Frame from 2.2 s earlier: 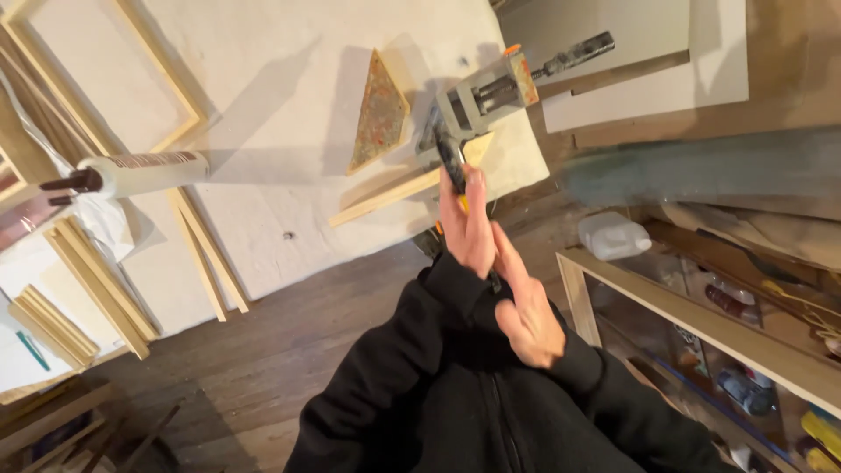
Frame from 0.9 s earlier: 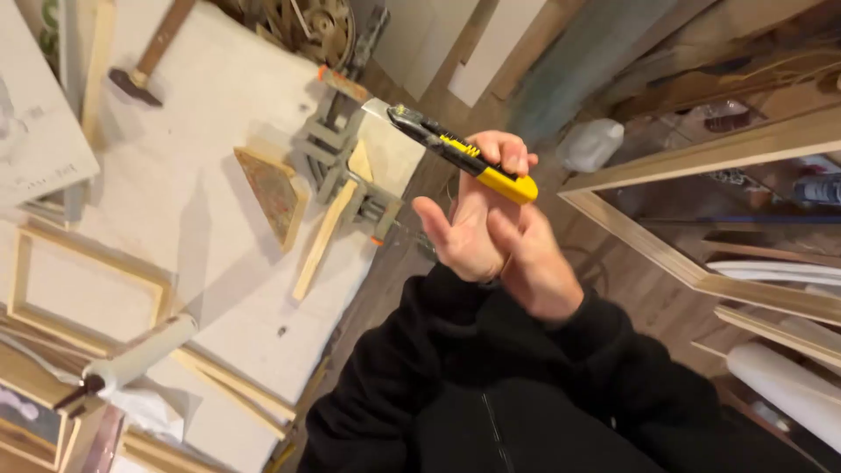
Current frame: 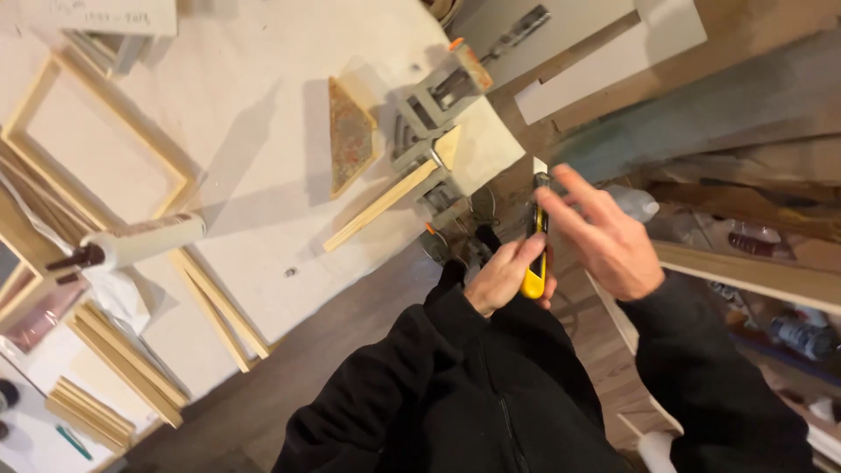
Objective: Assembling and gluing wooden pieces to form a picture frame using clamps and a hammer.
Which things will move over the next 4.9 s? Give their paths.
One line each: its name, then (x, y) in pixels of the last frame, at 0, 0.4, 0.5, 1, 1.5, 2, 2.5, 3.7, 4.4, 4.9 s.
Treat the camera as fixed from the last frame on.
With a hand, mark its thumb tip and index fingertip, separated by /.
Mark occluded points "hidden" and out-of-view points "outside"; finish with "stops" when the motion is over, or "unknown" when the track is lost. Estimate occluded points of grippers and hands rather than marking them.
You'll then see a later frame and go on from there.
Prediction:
yellow and black utility knife: (537, 236) (525, 216) (530, 203) (530, 191) (531, 195) (535, 179) (539, 172) (301, 406) (204, 398) (204, 398)
white glue bottle with brown nozzle: (138, 242) (138, 242) (138, 242) (138, 242) (138, 242) (138, 242) (138, 242) (138, 242) (138, 242) (138, 313)
L-shaped wooden frame half: (229, 306) (229, 306) (229, 306) (229, 306) (229, 306) (229, 306) (229, 306) (229, 306) (227, 314) (248, 339)
left hand: (537, 233)/(551, 258) (532, 204)/(539, 235) (522, 195)/(518, 212) (466, 196)/(451, 173) (467, 196)/(452, 173) (468, 197)/(453, 173) (469, 195)/(453, 173) (326, 452)/(345, 454) (287, 323)/(262, 321) (300, 351)/(268, 342)
right hand: (570, 223)/(553, 194) (515, 193)/(488, 169) (510, 187)/(483, 161) (504, 171)/(490, 156) (512, 173)/(490, 163) (511, 165)/(493, 155) (524, 166)/(502, 154) (287, 373)/(277, 376) (261, 326)/(267, 324) (205, 236)/(206, 272)

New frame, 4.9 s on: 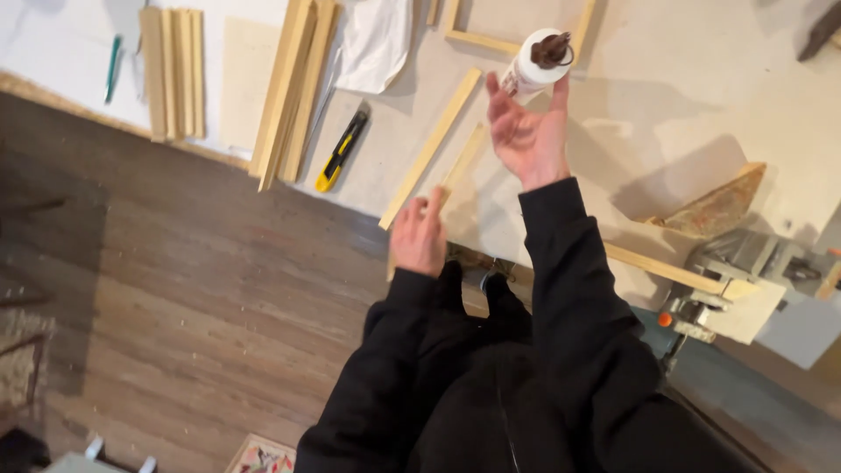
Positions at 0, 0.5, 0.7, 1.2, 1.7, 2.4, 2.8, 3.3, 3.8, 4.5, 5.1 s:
white glue bottle with brown nozzle: (536, 66) (522, 136) (589, 147) outside (776, 271) (757, 253) (756, 257) (755, 252) (737, 242) (527, 376) (548, 345)
L-shaped wooden frame half: (453, 173) (245, 342) (284, 334) (318, 349) (303, 368) (320, 385) (323, 386) (323, 387) (331, 378) (417, 308) (420, 308)
left hand: (433, 221)/(434, 186) (267, 299)/(261, 283) (326, 292)/(322, 270) (432, 294)/(406, 278) (421, 309)/(394, 302) (454, 330)/(421, 310) (456, 332)/(422, 310) (456, 334)/(423, 312) (464, 320)/(440, 299) (543, 281)/(542, 248) (553, 280)/(552, 247)
right hand: (566, 66)/(494, 79) (542, 122)/(501, 121) (580, 148)/(558, 133) (730, 246)/(776, 180) (688, 283)/(719, 218) (730, 268)/(740, 201) (731, 280)/(732, 212) (729, 277)/(743, 212) (781, 284)/(804, 204) (563, 393)/(553, 295) (584, 369)/(588, 278)

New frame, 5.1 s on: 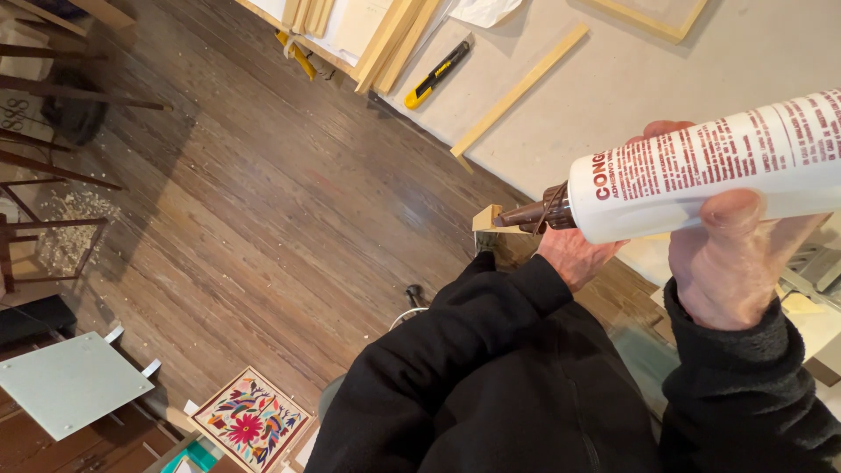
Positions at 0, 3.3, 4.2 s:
white glue bottle with brown nozzle: (703, 168) outside (792, 212)
L-shaped wooden frame half: (494, 222) (608, 110) (608, 110)
L-shaped wooden frame half: (519, 89) (345, 135) (375, 220)
left hand: (625, 239)/(634, 205) (365, 134)/(366, 115) (512, 237)/(469, 229)
right hand: (720, 213)/(736, 147) outside (810, 244)/outside

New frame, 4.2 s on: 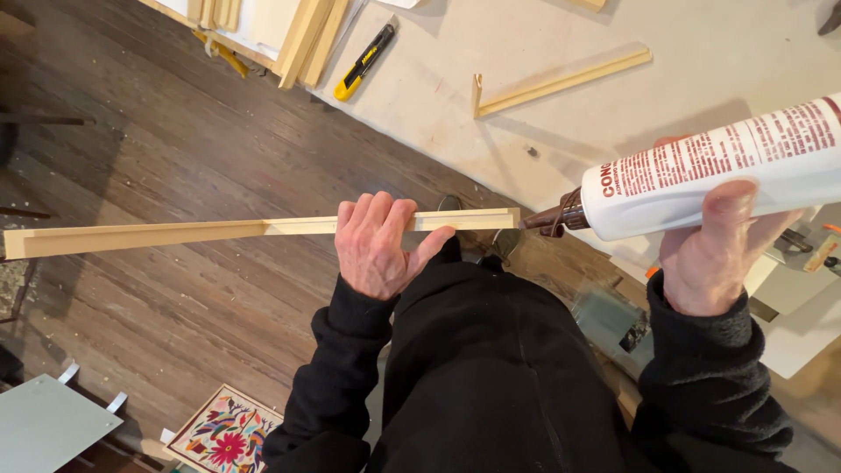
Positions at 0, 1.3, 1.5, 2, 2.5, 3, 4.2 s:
white glue bottle with brown nozzle: (710, 171) (662, 145) (584, 170) (551, 158) (556, 152) (554, 155) outside
L-shaped wooden frame half: (309, 226) (350, 239) (423, 232) (453, 230) (456, 228) (457, 228) (336, 264)
left hand: (454, 226)/(410, 223) (477, 228)/(451, 218) (529, 236)/(512, 231) (559, 246)/(541, 238) (564, 247)/(545, 239) (565, 246)/(547, 237) (444, 247)/(430, 243)
right hand: (727, 202)/(766, 138) (766, 173)/(701, 132) (689, 165)/(631, 112) (604, 171)/(600, 110) (608, 182)/(604, 103) (614, 172)/(600, 103) outside

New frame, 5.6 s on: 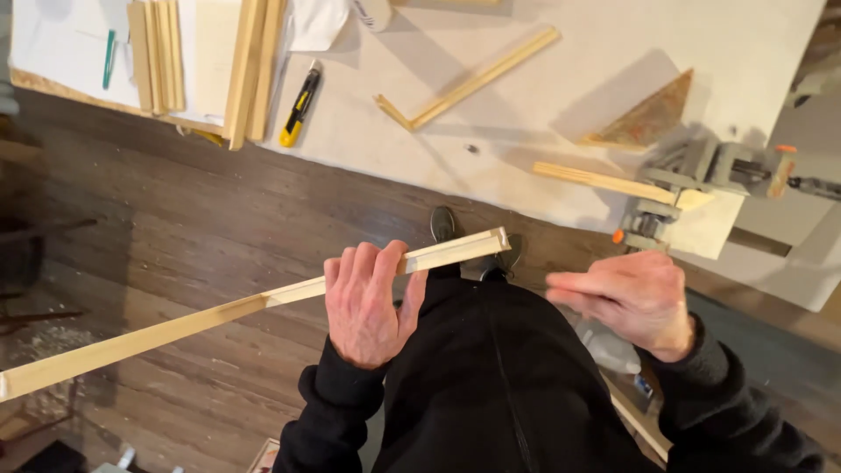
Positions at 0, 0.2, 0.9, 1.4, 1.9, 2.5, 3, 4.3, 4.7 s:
L-shaped wooden frame half: (300, 290) (336, 305) (356, 342) (355, 344) (355, 344) (361, 344) (360, 346) (453, 460) (435, 351)
left hand: (422, 269)/(403, 248) (463, 292)/(445, 271) (497, 328)/(477, 303) (497, 332)/(478, 305) (497, 331)/(478, 304) (498, 333)/(479, 306) (499, 332)/(481, 305) outside outside/(261, 470)
right hand: (562, 301)/(562, 286) (615, 327)/(604, 292) (659, 365)/(629, 333) (657, 335)/(620, 302) (647, 335)/(615, 302) (665, 339)/(633, 302) (675, 362)/(635, 327) (591, 318)/(571, 204) (570, 276)/(578, 183)

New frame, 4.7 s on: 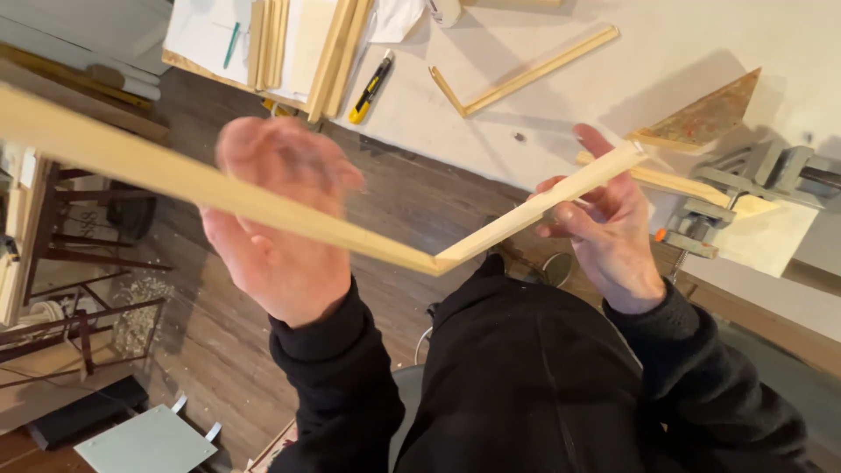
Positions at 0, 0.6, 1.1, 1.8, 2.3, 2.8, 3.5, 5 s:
L-shaped wooden frame half: (427, 263) (409, 234) (397, 231) stops
left hand: (205, 210)/(255, 187) (519, 247)/(564, 185) (488, 261)/(537, 218) (488, 268)/(535, 224) (486, 271)/(536, 225) (489, 271)/(540, 225) (489, 269)/(540, 225) (486, 277)/(538, 229)
right hand: (556, 206)/(579, 129) (527, 232)/(568, 160) (614, 262)/(601, 236) (615, 261)/(598, 241) (623, 268)/(606, 249) (623, 278)/(603, 255) (618, 283)/(594, 256) (636, 290)/(603, 242)

